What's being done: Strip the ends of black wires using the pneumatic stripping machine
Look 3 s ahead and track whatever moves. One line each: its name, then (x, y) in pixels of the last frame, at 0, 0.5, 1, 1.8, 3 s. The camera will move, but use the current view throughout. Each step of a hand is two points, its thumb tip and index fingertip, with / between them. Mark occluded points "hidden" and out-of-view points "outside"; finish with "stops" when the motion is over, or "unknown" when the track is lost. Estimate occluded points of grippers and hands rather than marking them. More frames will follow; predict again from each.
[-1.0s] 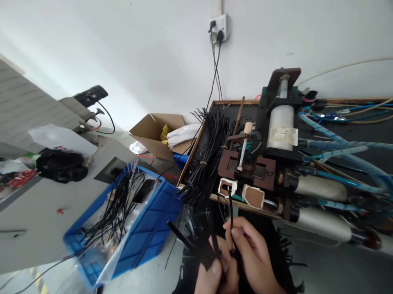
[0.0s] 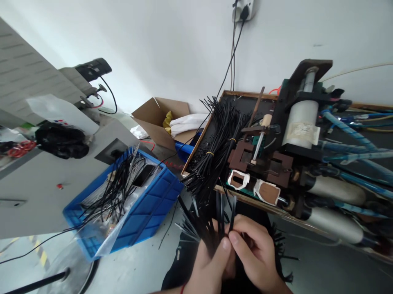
bundle of black wires: (207, 230) (188, 221) (191, 221) (194, 221) (200, 224)
black wire: (232, 220) (244, 216) (240, 214) (236, 208) (232, 206)
left hand: (223, 237)/(226, 241) (202, 215)/(210, 229) (206, 216)/(211, 231) (211, 220)/(218, 235) (220, 227)/(224, 245)
right hand: (231, 229)/(227, 241) (245, 217)/(231, 224) (236, 216)/(220, 222) (234, 214)/(226, 232) (234, 212)/(222, 219)

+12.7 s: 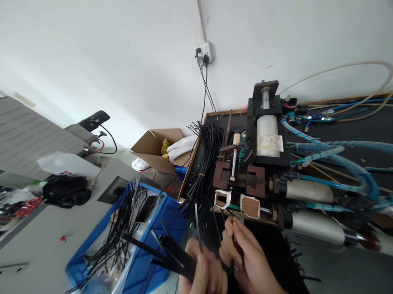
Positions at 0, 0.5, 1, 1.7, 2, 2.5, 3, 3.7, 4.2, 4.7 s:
bundle of black wires: hidden hidden (188, 258) (201, 258) (195, 259) (182, 262) (183, 258) (184, 253) (184, 253) (191, 242)
black wire: hidden hidden (207, 228) (226, 236) (231, 231) (241, 226) (217, 248) (237, 224) (230, 222) hidden
right hand: (233, 218)/(227, 235) (232, 219)/(228, 235) (232, 228)/(225, 248) (229, 235)/(221, 242) (228, 243)/(221, 256) (242, 225)/(228, 235) (228, 262)/(232, 288) (238, 225)/(230, 240) (232, 224)/(229, 239) (215, 236)/(224, 256)

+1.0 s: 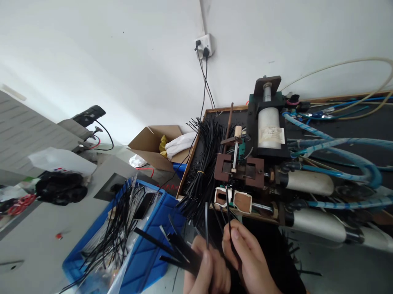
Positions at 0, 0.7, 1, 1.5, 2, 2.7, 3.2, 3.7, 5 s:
bundle of black wires: (187, 257) (201, 256) (194, 258) (181, 261) (182, 257) (183, 252) (183, 252) (190, 241) (199, 243)
black wire: (207, 226) (226, 234) (232, 229) (241, 224) (217, 246) (237, 223) (230, 220) hidden hidden
left hand: (205, 251)/(213, 265) (220, 255)/(225, 269) unknown
right hand: (232, 226)/(225, 246) (229, 233)/(221, 240) (228, 242)/(221, 254) (242, 223)/(228, 233) (228, 260)/(232, 286) (238, 223)/(230, 238) (232, 222)/(230, 237) (215, 233)/(223, 253) (222, 247)/(222, 259)

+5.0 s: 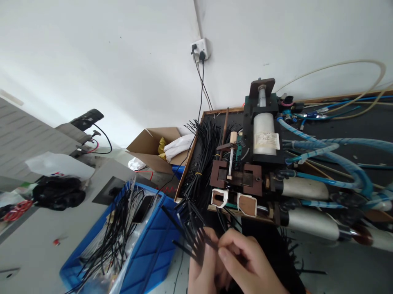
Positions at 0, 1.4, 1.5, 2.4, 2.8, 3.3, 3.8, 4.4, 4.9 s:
bundle of black wires: (196, 245) (191, 243) (191, 243) (199, 243) (188, 252) (183, 255) (181, 260) stops
black wire: (212, 243) (226, 236) (226, 236) (230, 233) (231, 223) (232, 219) (225, 219) stops
left hand: (208, 239)/(216, 243) (203, 237)/(206, 249) (205, 237)/(207, 247) (207, 241)/(217, 256) (191, 247)/(205, 252) (187, 248)/(197, 263) (187, 255)/(196, 267) (189, 259)/(195, 266) (191, 255)/(197, 266)
right hand: (219, 248)/(220, 261) (232, 245)/(228, 260) (230, 243)/(228, 258) (231, 237)/(221, 246) (230, 226)/(219, 232) (227, 221)/(224, 234) (225, 221)/(221, 230) (227, 220)/(222, 225) (227, 220)/(220, 222)

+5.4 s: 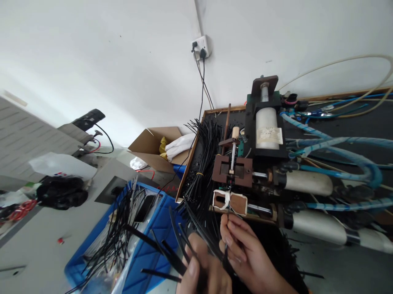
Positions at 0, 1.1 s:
bundle of black wires: (183, 264) (203, 259)
left hand: (192, 261)/(199, 273) (222, 261)/(225, 267)
right hand: (226, 222)/(220, 223) (244, 267)/(221, 263)

